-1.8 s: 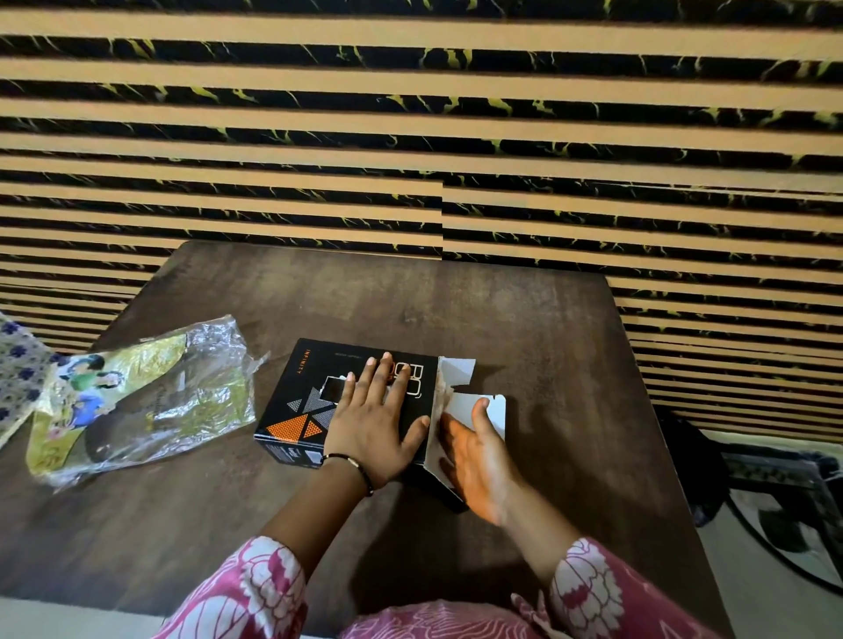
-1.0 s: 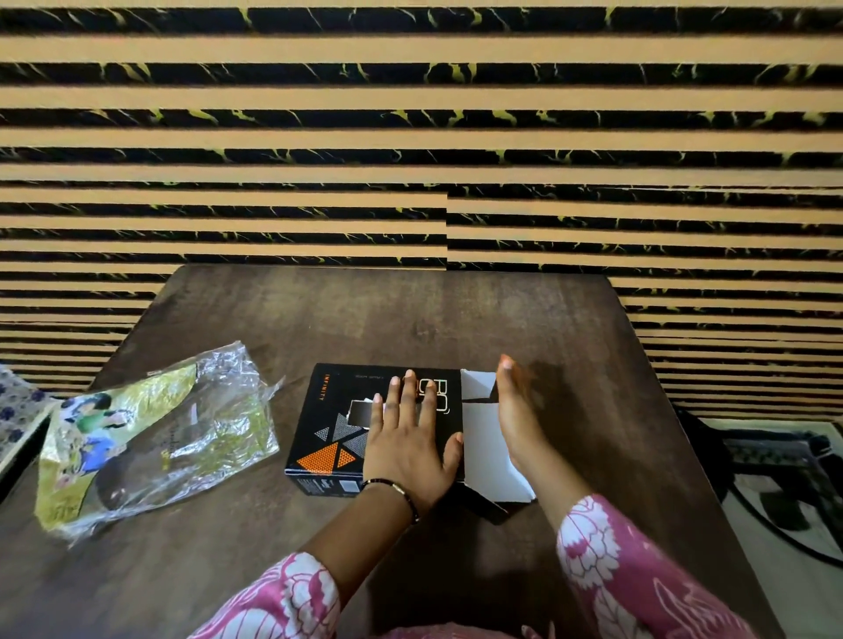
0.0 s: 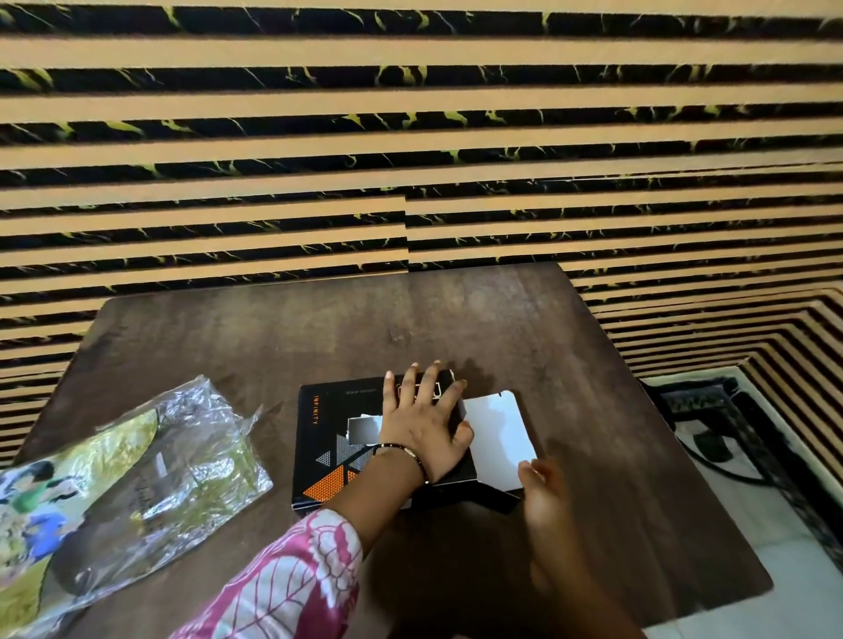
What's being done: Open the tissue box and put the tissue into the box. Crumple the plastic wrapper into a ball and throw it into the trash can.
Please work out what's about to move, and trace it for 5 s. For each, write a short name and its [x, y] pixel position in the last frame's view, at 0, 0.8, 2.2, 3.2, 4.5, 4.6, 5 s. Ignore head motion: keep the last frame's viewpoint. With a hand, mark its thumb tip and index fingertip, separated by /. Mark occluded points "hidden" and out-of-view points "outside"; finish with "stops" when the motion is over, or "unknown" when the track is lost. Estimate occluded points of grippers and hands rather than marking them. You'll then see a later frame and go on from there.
black and orange cardboard box: [379, 443] [377, 444] [379, 446] [376, 447] [383, 427] [384, 406] [381, 325]
left hand: [466, 420]/[462, 377] [466, 416]/[460, 376] [458, 409]/[444, 364] [449, 402]/[445, 366] [325, 421]/[307, 395] [328, 398]/[311, 377] [334, 317]/[324, 303]
right hand: [518, 466]/[517, 463] [490, 428]/[470, 431] [492, 458]/[503, 433] [449, 442]/[467, 400] [455, 423]/[445, 404] [455, 401]/[446, 384] [439, 318]/[437, 310]

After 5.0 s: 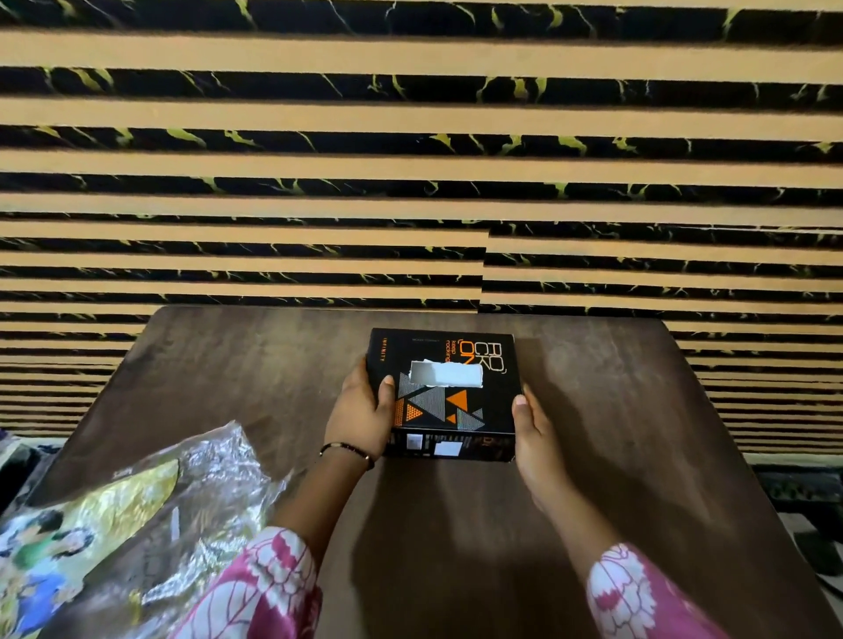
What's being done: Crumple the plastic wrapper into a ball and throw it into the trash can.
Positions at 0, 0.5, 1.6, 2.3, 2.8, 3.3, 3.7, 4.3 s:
black and orange cardboard box: [443, 394] [453, 333] [450, 323] stops
clear and yellow plastic wrapper: [138, 547] [138, 547] [172, 527] [352, 480] [423, 502] [431, 532] [435, 544] [472, 576]
left hand: [388, 376]/[378, 355] [398, 309]/[388, 296] [207, 602]/[162, 572] [307, 595]/[257, 555] [395, 586]/[390, 573] [449, 637]/[445, 611] outside/[397, 529] outside/[471, 619]
right hand: [517, 395]/[513, 378] [510, 327]/[509, 319] [352, 580]/[322, 563] [459, 586]/[454, 540] outside/[389, 613] outside/[424, 563] outside/[441, 595] outside/[501, 622]

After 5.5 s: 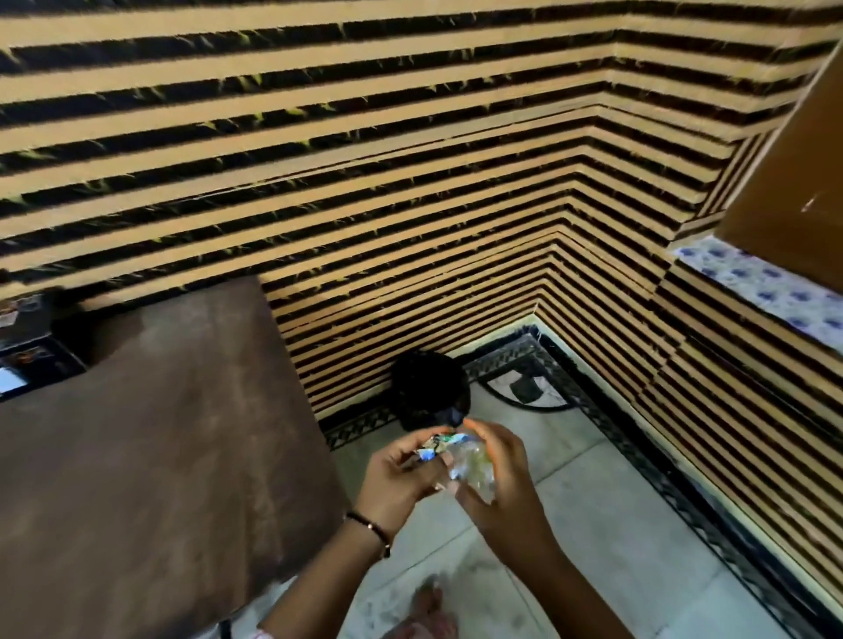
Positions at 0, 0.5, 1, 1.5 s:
clear and yellow plastic wrapper: [461, 462] [482, 321] [467, 341] [425, 385]
left hand: [449, 463]/[453, 439] [486, 325]/[483, 312] [450, 363]/[430, 358] [444, 415]/[427, 403]
right hand: [453, 481]/[460, 421] [472, 327]/[477, 308] [472, 342]/[472, 336] [440, 392]/[428, 375]

